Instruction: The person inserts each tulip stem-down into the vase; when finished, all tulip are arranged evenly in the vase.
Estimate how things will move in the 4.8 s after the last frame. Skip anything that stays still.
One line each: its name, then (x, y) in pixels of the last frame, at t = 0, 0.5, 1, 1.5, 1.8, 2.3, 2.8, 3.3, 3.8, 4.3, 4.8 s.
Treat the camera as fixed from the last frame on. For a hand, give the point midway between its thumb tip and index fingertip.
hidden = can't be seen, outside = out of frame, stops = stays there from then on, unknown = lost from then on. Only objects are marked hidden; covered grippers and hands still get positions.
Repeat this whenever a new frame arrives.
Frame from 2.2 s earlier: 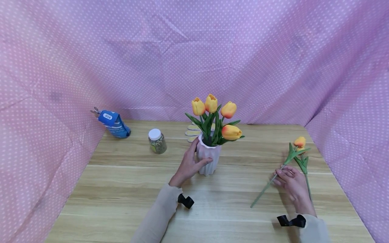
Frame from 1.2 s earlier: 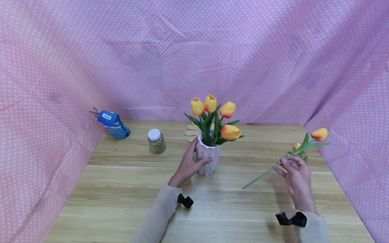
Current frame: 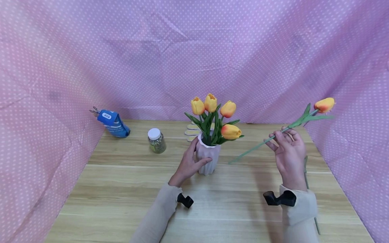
yellow-orange tulip with green stem: (286, 129) (286, 119) (284, 116) (276, 114) (272, 115) (261, 122) (252, 126) (249, 127) (245, 126) stops
right hand: (281, 131) (280, 122) (277, 116) (268, 115) (263, 117) (251, 124) (242, 128) (237, 131) (235, 133) (256, 126) (282, 109)

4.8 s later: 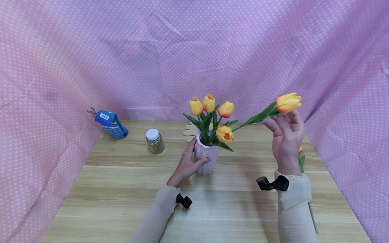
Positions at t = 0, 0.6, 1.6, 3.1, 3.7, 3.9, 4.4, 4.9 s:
yellow-orange tulip with green stem: (243, 125) (242, 125) (238, 124) (222, 125) (223, 126) (218, 126) (219, 126) (215, 129)
right hand: (280, 109) (282, 108) (274, 115) (236, 130) (239, 135) (235, 133) (237, 132) (262, 130)

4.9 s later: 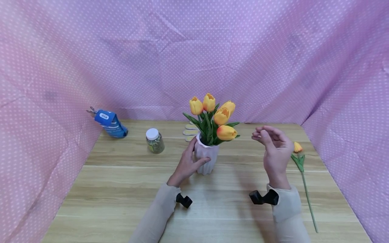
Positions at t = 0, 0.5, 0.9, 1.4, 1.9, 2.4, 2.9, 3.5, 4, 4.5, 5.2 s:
yellow-orange tulip with green stem: (303, 176) (303, 176) (303, 176) (303, 176) (303, 176) (303, 176) (303, 176) (302, 176) (301, 177) (299, 175) (296, 171)
right hand: (263, 129) (296, 134) (311, 144) (318, 157) (313, 168) (308, 173) (304, 177) (304, 179) (301, 181) (298, 180) (295, 174)

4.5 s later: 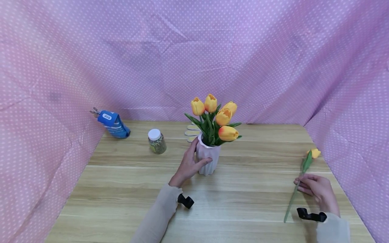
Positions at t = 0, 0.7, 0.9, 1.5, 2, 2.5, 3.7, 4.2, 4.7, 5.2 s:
yellow-orange tulip with green stem: (301, 176) (298, 172) (296, 171) (292, 168) (290, 166) (290, 162) (292, 146) (288, 136) (284, 126) (277, 122)
right hand: (300, 181) (297, 175) (296, 174) (291, 173) (288, 169) (290, 164) (291, 148) (285, 139) (281, 128) (273, 123)

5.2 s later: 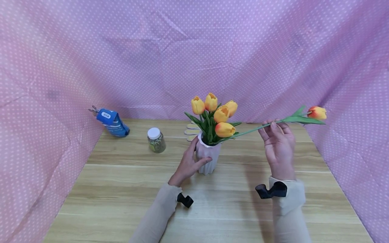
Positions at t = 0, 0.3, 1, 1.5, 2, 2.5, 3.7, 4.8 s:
yellow-orange tulip with green stem: (278, 122) (274, 121) (269, 126) (254, 131) (247, 134) (231, 138) (230, 138) (227, 138)
right hand: (274, 122) (268, 121) (261, 127) (247, 132) (239, 135) (228, 139) (242, 145) (231, 146)

